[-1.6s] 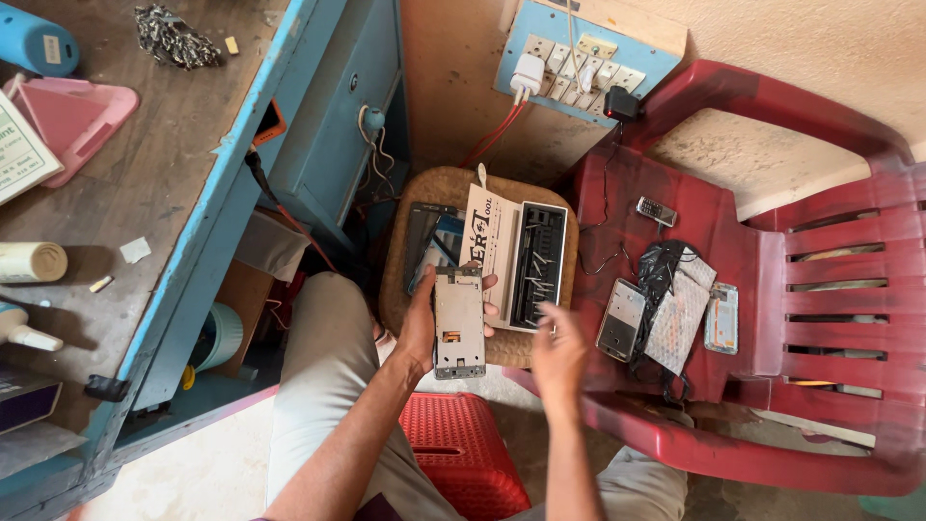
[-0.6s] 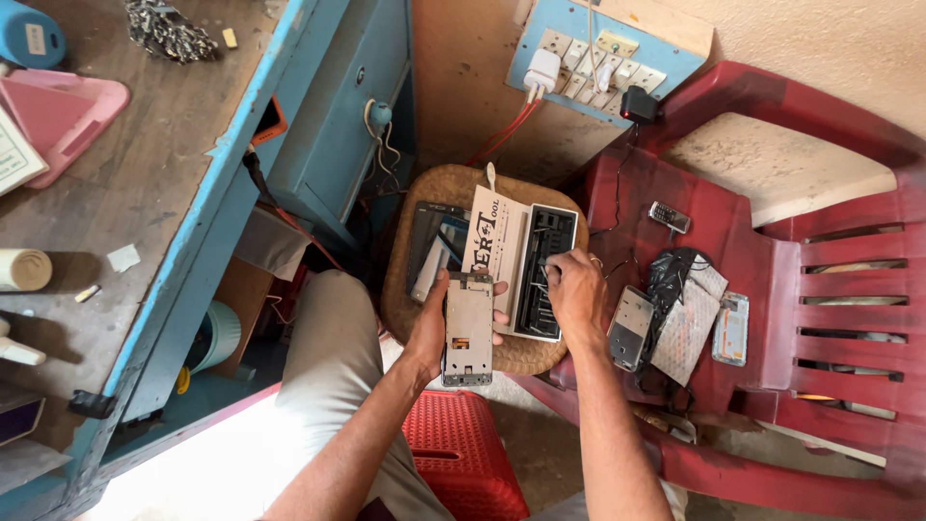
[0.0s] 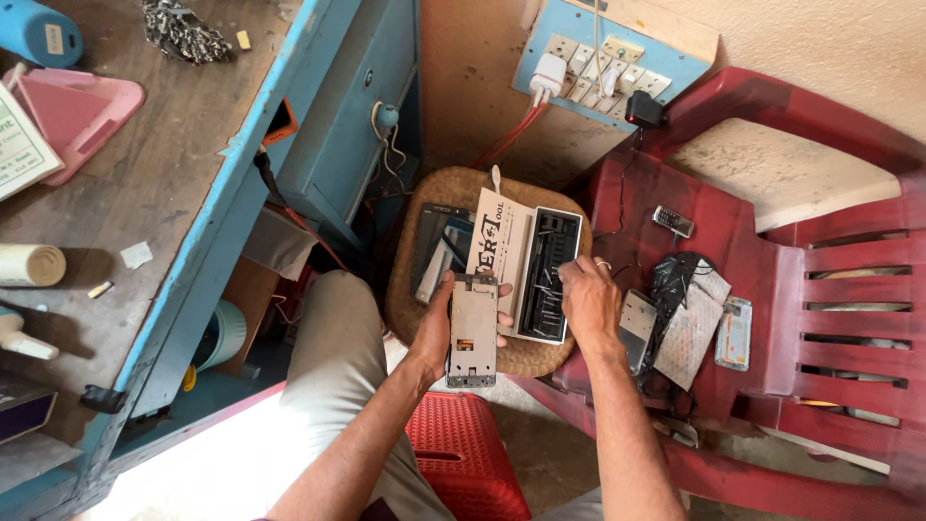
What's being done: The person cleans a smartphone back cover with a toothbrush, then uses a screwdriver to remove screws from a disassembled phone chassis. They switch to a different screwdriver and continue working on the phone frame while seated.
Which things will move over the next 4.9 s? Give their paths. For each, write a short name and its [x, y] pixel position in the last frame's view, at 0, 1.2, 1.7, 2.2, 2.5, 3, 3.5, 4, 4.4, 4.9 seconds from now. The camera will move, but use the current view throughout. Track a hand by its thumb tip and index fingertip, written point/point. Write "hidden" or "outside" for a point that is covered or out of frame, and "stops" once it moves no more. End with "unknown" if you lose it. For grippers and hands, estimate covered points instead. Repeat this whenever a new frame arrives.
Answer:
right hand: [566, 273]/[560, 269] [563, 278]/[554, 272] [560, 282]/[552, 272] [559, 295]/[546, 274] [563, 296]/[548, 276] [541, 286]/[541, 280] [557, 285]/[551, 276] [566, 293]/[546, 282] [570, 294]/[556, 281] [575, 298]/[557, 280]

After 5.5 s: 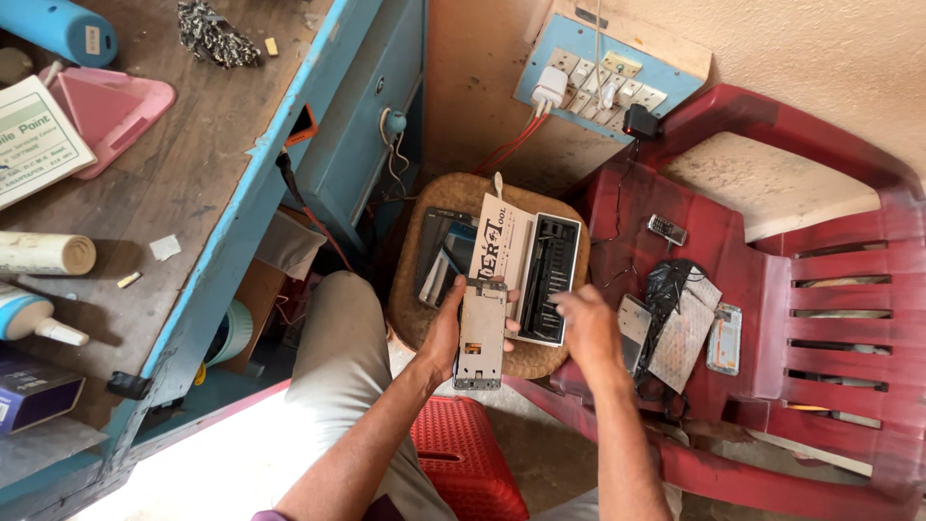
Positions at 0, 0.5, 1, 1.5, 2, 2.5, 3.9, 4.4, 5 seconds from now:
right hand: [566, 310]/[555, 301] [567, 315]/[551, 304] [566, 330]/[544, 312] [562, 319]/[561, 310] [556, 315]/[555, 311] [568, 312]/[564, 302] [555, 332]/[556, 326] [557, 332]/[557, 327] [565, 303]/[561, 279]

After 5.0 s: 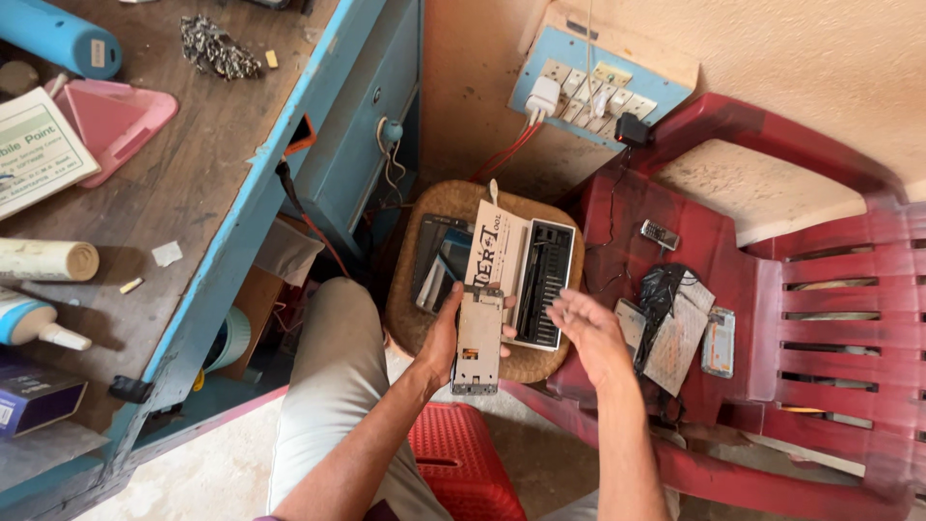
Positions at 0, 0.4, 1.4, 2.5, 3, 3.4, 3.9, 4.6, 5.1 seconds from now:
right hand: [563, 310]/[559, 287] [569, 271]/[561, 261] [570, 279]/[562, 264] [534, 273]/[536, 249] [535, 278]/[537, 257] [555, 268]/[557, 263] [571, 249]/[572, 249] [568, 268]/[560, 252] [560, 275]/[552, 263]

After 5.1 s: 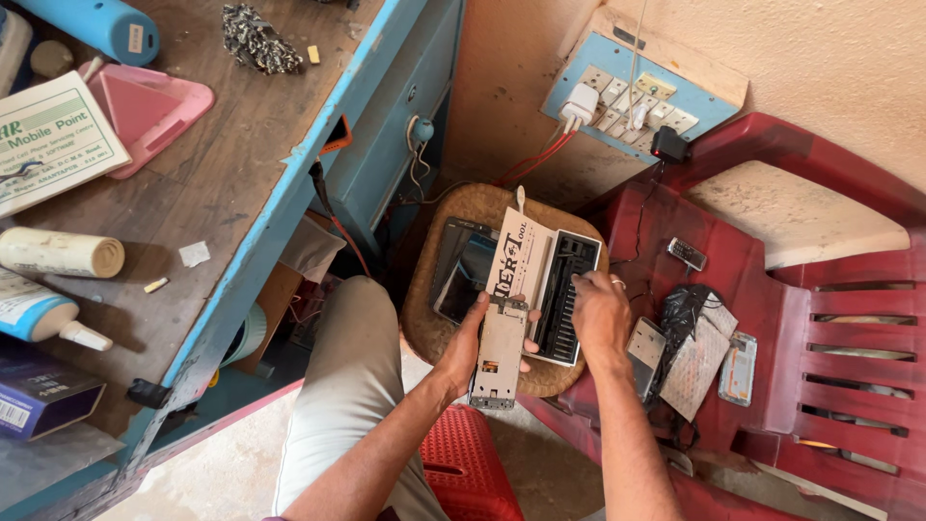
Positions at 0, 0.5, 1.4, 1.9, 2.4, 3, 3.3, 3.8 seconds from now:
right hand: [581, 288]/[573, 274] [586, 285]/[585, 273] [586, 288]/[571, 272] [580, 287]/[572, 269] [573, 261]/[579, 253] [565, 266]/[561, 252] [560, 267]/[558, 258] [561, 266]/[561, 249]

